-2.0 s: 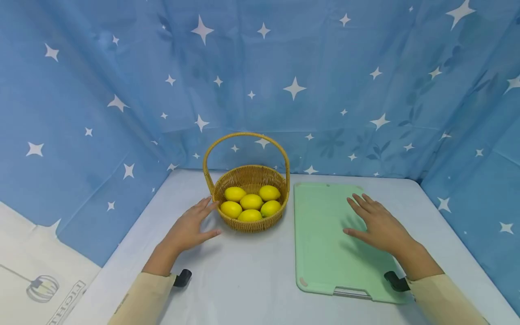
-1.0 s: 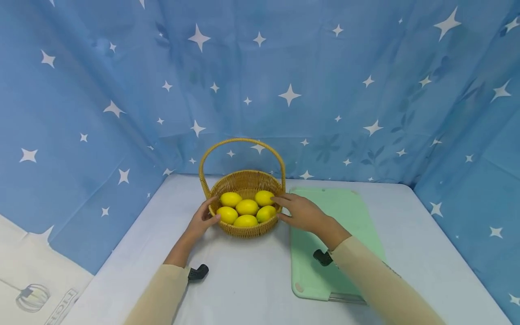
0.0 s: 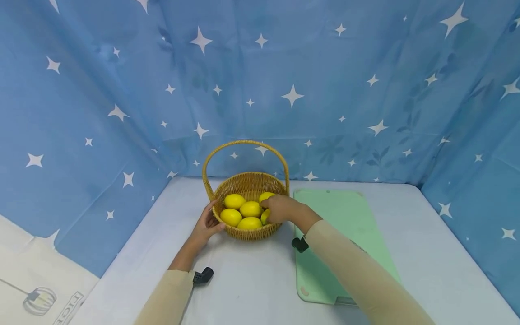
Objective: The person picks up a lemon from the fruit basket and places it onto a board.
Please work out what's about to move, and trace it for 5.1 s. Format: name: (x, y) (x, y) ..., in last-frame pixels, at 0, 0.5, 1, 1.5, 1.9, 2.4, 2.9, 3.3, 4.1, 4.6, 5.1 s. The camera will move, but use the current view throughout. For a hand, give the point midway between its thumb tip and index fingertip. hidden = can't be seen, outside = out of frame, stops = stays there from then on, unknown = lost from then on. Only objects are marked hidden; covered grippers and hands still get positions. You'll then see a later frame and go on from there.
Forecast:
yellow lemon: (267, 217) (267, 216) (267, 217) (266, 216) (264, 214) (264, 210) (269, 205) (283, 204) (305, 206) (307, 200) (305, 196)
right hand: (267, 215) (267, 217) (266, 213) (265, 218) (264, 215) (264, 210) (269, 205) (283, 203) (306, 206) (308, 200) (307, 196)

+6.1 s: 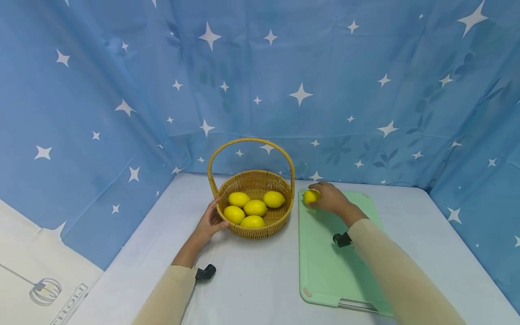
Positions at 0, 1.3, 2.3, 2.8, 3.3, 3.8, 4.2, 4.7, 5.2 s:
yellow lemon: (252, 222) (252, 222) (252, 222) (252, 222) (249, 222) (250, 222) (251, 221) (257, 216) (258, 210)
right hand: (313, 197) (283, 207) (249, 220) (250, 222) (251, 224) (251, 223) (253, 222) (258, 215) (260, 209)

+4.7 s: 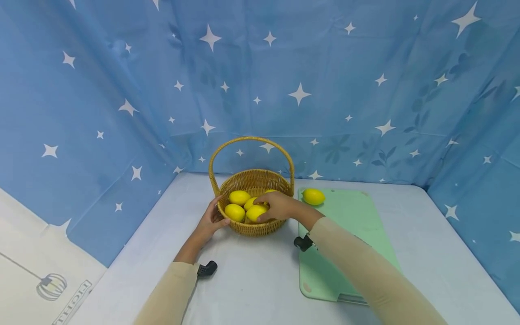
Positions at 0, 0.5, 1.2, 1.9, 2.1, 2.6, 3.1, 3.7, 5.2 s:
yellow lemon: (257, 213) (258, 208) (276, 207) (308, 207) (316, 207) (335, 209) (350, 206) (350, 200) (347, 200)
right hand: (258, 213) (260, 207) (277, 205) (311, 206) (319, 207) (339, 208) (353, 205) (353, 199) (352, 199)

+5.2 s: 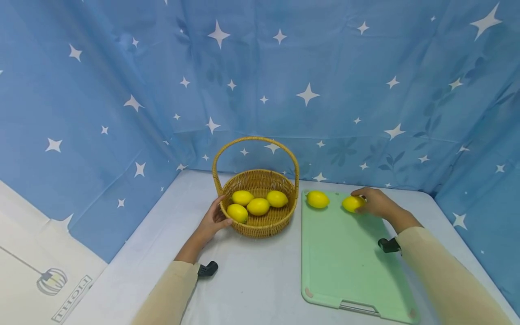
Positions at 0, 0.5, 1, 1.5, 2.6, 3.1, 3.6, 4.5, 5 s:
yellow lemon: (237, 213) (237, 213) (237, 213) (237, 213) (237, 213) (237, 213) (235, 212) (241, 214) (252, 213)
right hand: (358, 203) (358, 203) (354, 206) (332, 212) (270, 217) (250, 216) (239, 211) (244, 212) (256, 213)

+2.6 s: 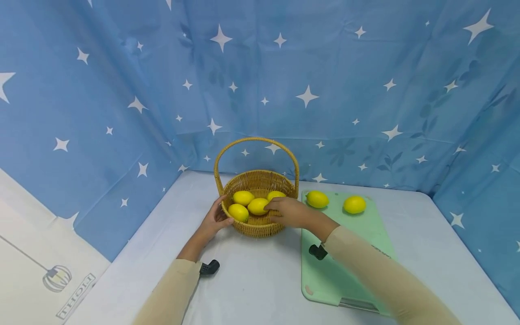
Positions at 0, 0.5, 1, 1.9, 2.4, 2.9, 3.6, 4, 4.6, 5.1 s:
yellow lemon: (238, 213) (238, 213) (236, 211) (242, 213) (253, 212) (265, 210) (285, 210) (297, 214) (310, 223) (318, 226)
right hand: (270, 216) (251, 215) (241, 211) (245, 211) (257, 213) (269, 210) (290, 210) (302, 215) (315, 224) (323, 227)

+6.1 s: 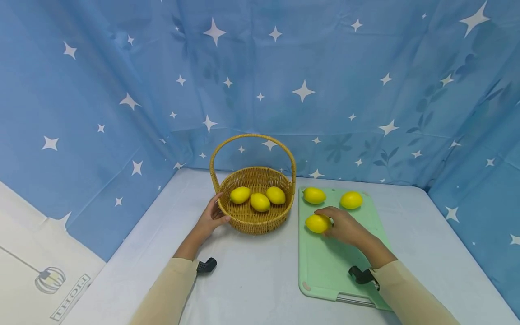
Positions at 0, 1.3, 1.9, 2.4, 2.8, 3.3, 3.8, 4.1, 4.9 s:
right hand: (324, 224) (313, 212) (289, 205) (271, 206) (271, 205) (269, 199) (270, 195) stops

